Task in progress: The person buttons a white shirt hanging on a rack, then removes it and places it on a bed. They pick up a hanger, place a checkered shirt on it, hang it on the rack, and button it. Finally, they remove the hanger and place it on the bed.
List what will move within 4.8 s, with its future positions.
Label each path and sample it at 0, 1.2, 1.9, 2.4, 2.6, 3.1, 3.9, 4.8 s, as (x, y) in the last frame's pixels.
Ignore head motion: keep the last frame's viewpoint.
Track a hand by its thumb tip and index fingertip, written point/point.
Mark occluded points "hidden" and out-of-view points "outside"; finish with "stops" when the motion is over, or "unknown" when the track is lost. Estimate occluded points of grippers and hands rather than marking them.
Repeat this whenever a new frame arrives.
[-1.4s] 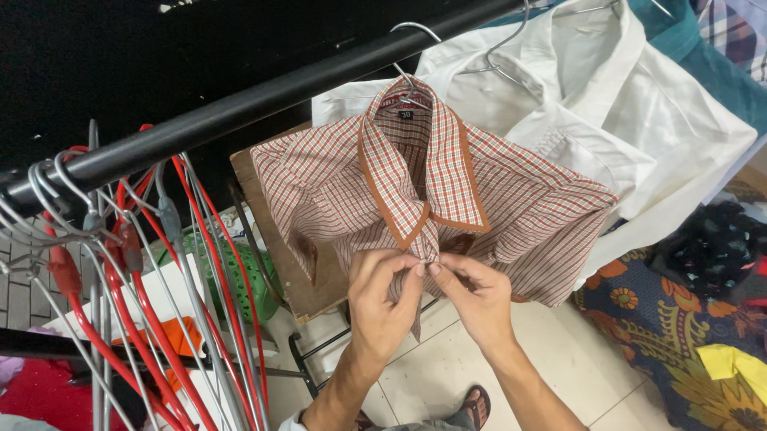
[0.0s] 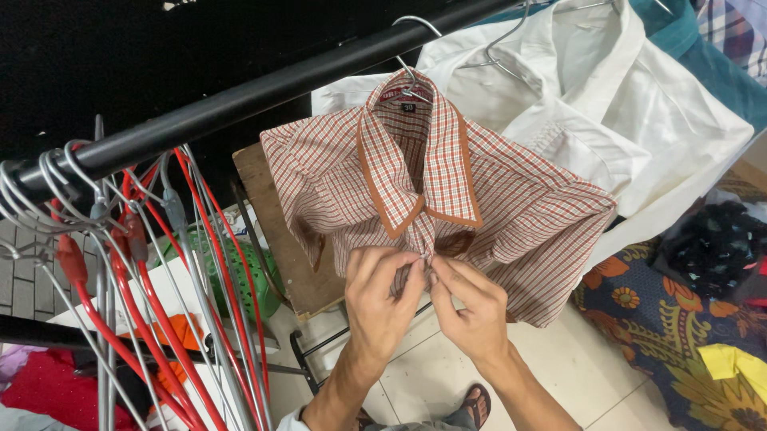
left hand: (418, 264)/(413, 256) (421, 264)/(415, 255) (420, 260)/(420, 252) (413, 279)/(411, 266) (408, 277)/(399, 263) (411, 273)/(411, 263) (410, 278)/(405, 272) (409, 276)/(405, 270)
right hand: (436, 278)/(436, 258) (434, 266)/(435, 261) (429, 272)/(431, 262) (435, 280)/(432, 268) (436, 279)/(432, 272) (430, 282)/(428, 276) (435, 283)/(431, 276) (423, 286)/(423, 278)

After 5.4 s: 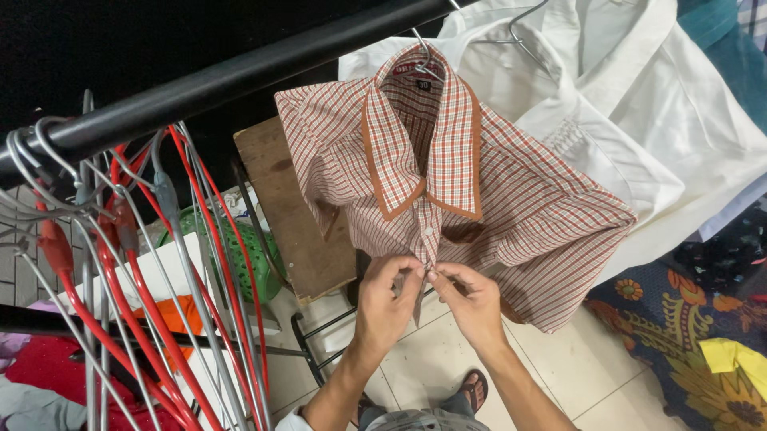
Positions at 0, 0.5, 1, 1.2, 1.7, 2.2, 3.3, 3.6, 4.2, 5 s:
brown and white checkered shirt: (429, 190) (426, 191) (427, 192) (427, 195) (425, 196) (422, 196) (437, 194) (441, 191) stops
left hand: (418, 272)/(415, 263) (417, 270)/(416, 264) (423, 276)/(419, 264) (418, 274)/(416, 264) (414, 271)/(413, 265) (417, 269)/(416, 265) (422, 285)/(415, 274) (406, 278)/(406, 271) (422, 289)/(415, 281) (420, 289)/(416, 282)
right hand: (432, 279)/(431, 269) (436, 279)/(432, 274) (431, 277)/(433, 270) (432, 279)/(436, 268) (428, 280)/(427, 271) (431, 280)/(431, 269) (442, 273)/(438, 267) (441, 279)/(440, 269) (434, 285)/(431, 285) (440, 283)/(434, 279)

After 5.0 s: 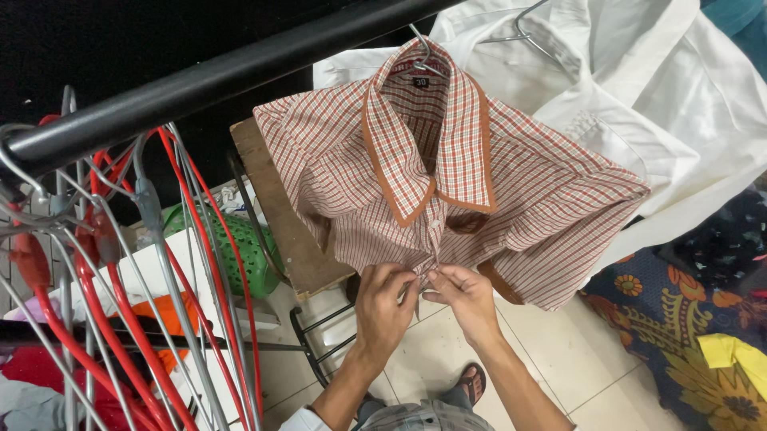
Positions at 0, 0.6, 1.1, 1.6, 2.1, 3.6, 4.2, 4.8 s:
right hand: (435, 276)/(428, 273) (430, 281)/(432, 262) (432, 280)/(428, 274) (429, 283)/(426, 278) (432, 287)/(425, 283) (438, 281)/(429, 283) (437, 283)/(431, 280) (422, 300)/(421, 294)

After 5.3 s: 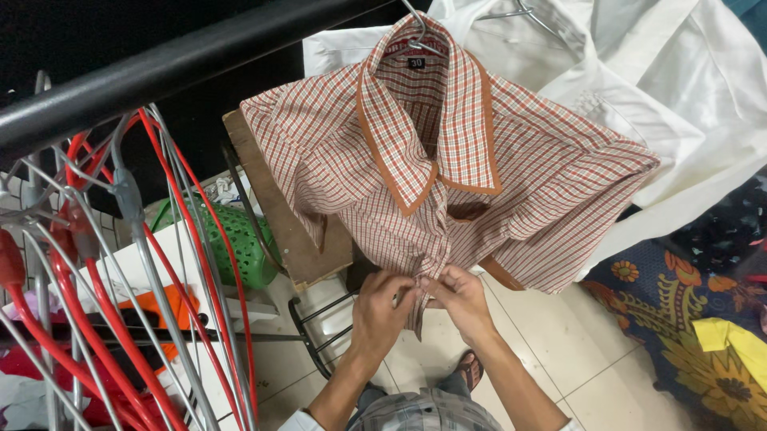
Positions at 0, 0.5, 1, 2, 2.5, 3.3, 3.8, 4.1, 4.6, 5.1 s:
brown and white checkered shirt: (437, 174) (433, 171) (426, 166) (429, 160) (427, 168) stops
left hand: (416, 291)/(410, 284) (408, 287)/(406, 280) (401, 288)/(401, 284) (409, 291)/(408, 287) stops
right hand: (428, 281)/(427, 282) (444, 266)/(436, 277) (436, 278)/(434, 278) (429, 293)/(421, 277) (422, 295)/(422, 278) stops

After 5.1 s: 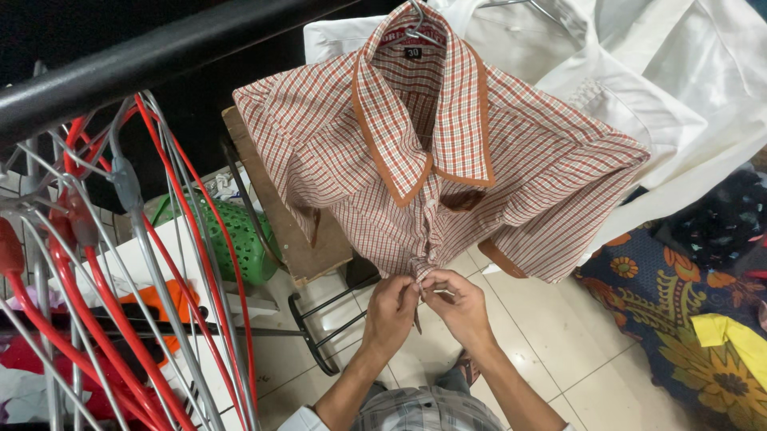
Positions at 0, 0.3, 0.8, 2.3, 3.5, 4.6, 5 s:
gray wire hanger with blue-gray neck: (162, 265) (162, 265) (162, 265) (162, 265) (162, 265) (162, 265) (215, 257)
left hand: (415, 287)/(414, 284) (417, 287)/(414, 286) (417, 286)/(416, 286) (421, 282)/(423, 284) (332, 77)/(323, 53) (354, 127)/(365, 106) (356, 129)/(362, 111)
right hand: (424, 296)/(424, 280) (424, 298)/(424, 281) (427, 295)/(427, 283) (434, 287)/(430, 277) (497, 112)/(499, 83) (144, 400)/(163, 291) (203, 293)/(181, 241)

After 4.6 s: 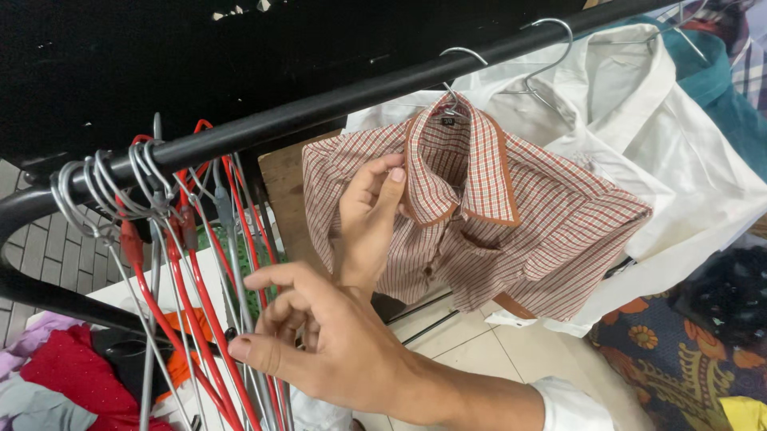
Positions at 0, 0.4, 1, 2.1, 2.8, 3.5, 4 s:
brown and white checkered shirt: (461, 213) (458, 218) (478, 200) (478, 200) hidden hidden hidden
gray wire hanger with blue-gray neck: (240, 278) (273, 272) (381, 249) (512, 370) (647, 340) (732, 320) (761, 374)
left hand: (397, 174)/(404, 159) (397, 176)/(401, 163) (398, 192)/(404, 179) (515, 376)/(505, 350) (671, 336)/(655, 330) (751, 302)/(736, 313) outside/(760, 335)
right hand: (243, 355)/(253, 283) (293, 278)/(276, 243) (424, 222)/(402, 201) (579, 424)/(567, 405) (667, 376)/(658, 363) (732, 405)/(724, 407) outside

